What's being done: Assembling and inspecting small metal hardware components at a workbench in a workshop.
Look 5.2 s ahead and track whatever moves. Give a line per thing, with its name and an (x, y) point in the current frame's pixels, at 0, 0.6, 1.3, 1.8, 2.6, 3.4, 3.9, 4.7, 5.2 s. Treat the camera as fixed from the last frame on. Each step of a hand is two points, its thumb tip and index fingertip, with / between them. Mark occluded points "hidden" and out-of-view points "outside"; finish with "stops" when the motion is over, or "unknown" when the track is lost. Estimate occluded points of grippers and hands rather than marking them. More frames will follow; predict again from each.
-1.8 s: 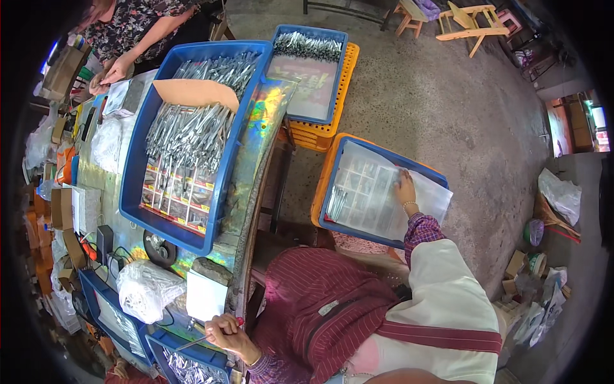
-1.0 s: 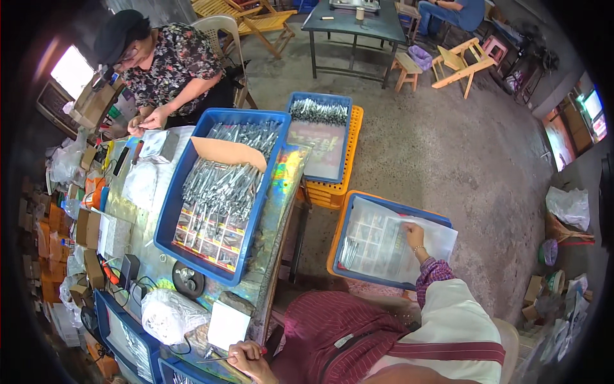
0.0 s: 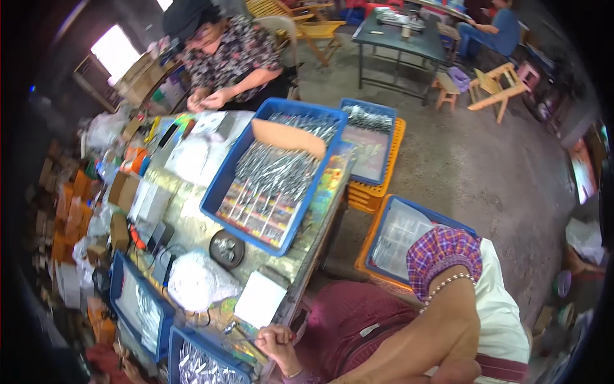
thin metal tool with red handle: (255, 342) (261, 342) (263, 352) (218, 366) (201, 348) (259, 338) (197, 322) (176, 307) (179, 298)
metal tweezers: hidden hidden hidden hidden hidden (276, 334) (287, 318) (287, 322) (288, 324)
left hand: (265, 329)/(275, 338) (273, 332)/(285, 339) (271, 337)/(284, 340) (223, 365)/(221, 362) (205, 351)/(201, 348) (268, 343)/(265, 336) (208, 315)/(207, 312) (182, 301)/(181, 300) (188, 302)/(183, 301)
right hand: (483, 365)/outside outside (320, 373)/(318, 365) (311, 333)/(312, 338) (324, 322)/(319, 331) (298, 325)/(287, 325) (295, 322)/(290, 326) stops

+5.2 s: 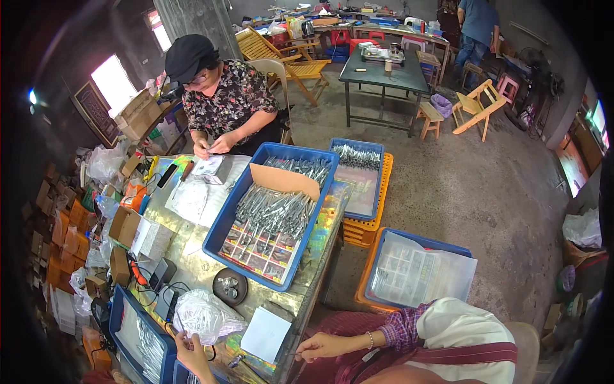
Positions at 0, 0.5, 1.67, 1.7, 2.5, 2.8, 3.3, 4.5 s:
thin metal tool with red handle: (184, 333) (192, 336) (194, 333) (194, 333) (187, 334) (185, 334) (186, 344) (216, 355)
metal tweezers: (295, 354) (295, 354) (298, 356) (295, 356) (227, 314) (227, 314) (248, 336) (285, 352)
left hand: (193, 337)/(188, 336) (198, 340)/(190, 337) (199, 341)/(188, 334) (199, 341)/(188, 334) (198, 337)/(189, 334) (197, 344)/(185, 340) (192, 349)/(180, 344) (219, 359)/(212, 357)
right hand: (302, 356)/(299, 360) (303, 355)/(299, 358) (304, 354)/(300, 356) (302, 354)/(298, 355) (245, 322)/(241, 318) (245, 320)/(239, 316) (259, 338)/(260, 337) (291, 353)/(292, 353)

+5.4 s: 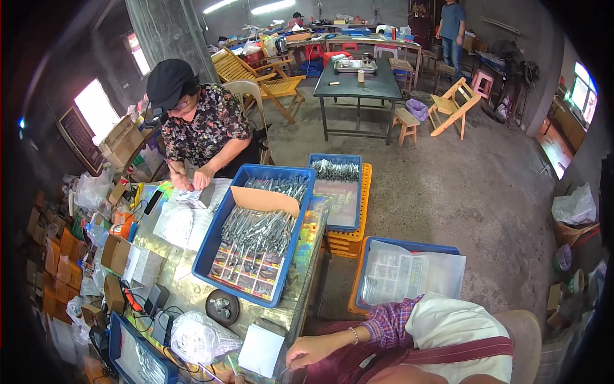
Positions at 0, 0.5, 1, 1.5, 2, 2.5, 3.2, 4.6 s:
thin metal tool with red handle: (215, 376) (219, 374) (225, 372) (235, 375) (238, 370) (235, 362) hidden hidden
left hand: (240, 375)/(231, 372) (246, 374)/(237, 369) (247, 374)/(242, 369) (258, 372)/(251, 370) (258, 369)/(255, 365) (261, 366)/(259, 363) (263, 366)/(261, 364) (268, 367)/(264, 364)

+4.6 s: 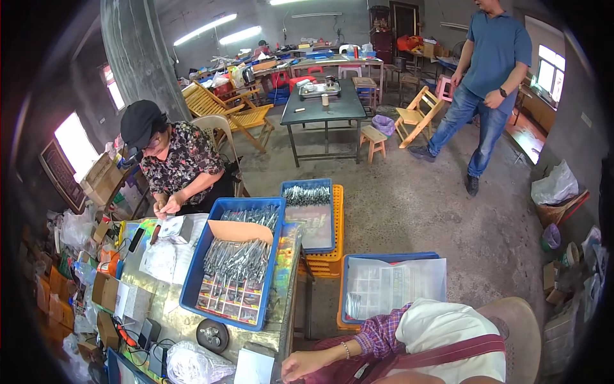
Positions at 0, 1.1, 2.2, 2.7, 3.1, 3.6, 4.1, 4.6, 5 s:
thin metal tool with red handle: hidden outside outside (279, 380) (291, 379) (298, 381) outside outside (276, 383)
metal tweezers: hidden (280, 371) (286, 369) (282, 365) (286, 363) (285, 365) (295, 378) (310, 375) (312, 377)
left hand: outside outside (286, 382)/(282, 379) (283, 377)/(280, 375) (293, 378)/(287, 375) (303, 380)/(291, 376) outside/(280, 382) (284, 381)/(282, 377) (287, 382)/(288, 377)
right hand: (285, 379)/(287, 380) (284, 373)/(283, 377) (290, 366)/(282, 365) (283, 366)/(277, 366) (287, 364)/(279, 364) (288, 367)/(282, 369) (293, 373)/(289, 376) (302, 374)/(298, 376) (303, 376)/(302, 378)

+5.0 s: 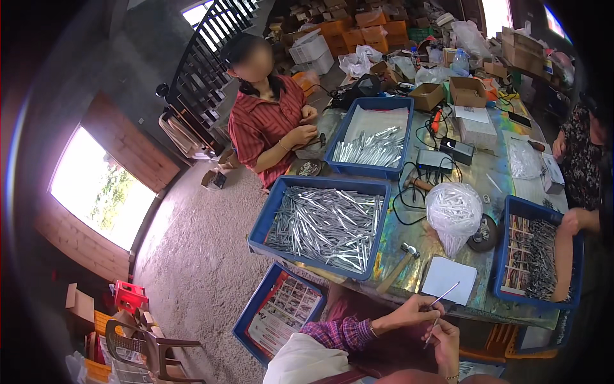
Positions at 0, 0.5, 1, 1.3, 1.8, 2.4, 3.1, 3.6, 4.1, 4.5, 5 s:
thin metal tool with red handle: (436, 300) (435, 303) (415, 277) (390, 263) (305, 200) (391, 256) (421, 286) (420, 289) (423, 303) (423, 304) (421, 293)
metal tweezers: (431, 333) (429, 335) (427, 332) (425, 334) (425, 335) (420, 338) (417, 338) (415, 339) (421, 339) (421, 340) (433, 322)
left hand: (439, 314)/(441, 313) (438, 316)/(439, 317) (425, 285)/(429, 282) (406, 266)/(410, 263) (323, 187)/(307, 167) (407, 251)/(413, 247) (427, 301)/(434, 299) (426, 305)/(433, 304) (430, 318)/(432, 320) (427, 321)/(428, 322) (427, 308)/(429, 309)
right hand: (435, 325)/(431, 323) (433, 328)/(429, 327) (430, 327)/(426, 322) (428, 328)/(424, 323) (428, 329)/(424, 324) (421, 334)/(417, 329) (418, 334)/(413, 329) (417, 335)/(412, 329) (425, 333)/(418, 329) (426, 332)/(420, 329) (433, 328)/(435, 320)

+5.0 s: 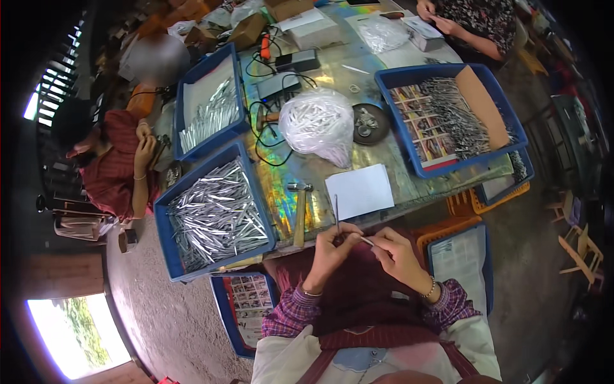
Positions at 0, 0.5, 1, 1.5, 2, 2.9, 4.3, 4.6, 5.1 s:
thin metal tool with red handle: (338, 223) (296, 191) (304, 216) (329, 202) (346, 210) (367, 197) (316, 215) (321, 216) (325, 221)
metal tweezers: (370, 243) (348, 199) (357, 200) (368, 200) (384, 200) (383, 198) (449, 260) (434, 247) (433, 247)
left hand: (354, 233)/(357, 232) (303, 189)/(318, 208) (338, 194)/(335, 213) (344, 185)/(341, 205) (381, 193)/(373, 208) (381, 183)/(377, 201) (322, 201)/(324, 224) (328, 201)/(328, 224) (333, 205)/(334, 229)
right hand: (375, 248)/(371, 239) (364, 201)/(363, 196) (365, 203)/(366, 201) (380, 202)/(384, 199) (381, 205)/(386, 201) (379, 206)/(384, 202) (462, 258)/(458, 258) (444, 247)/(442, 246) (443, 246)/(447, 240)

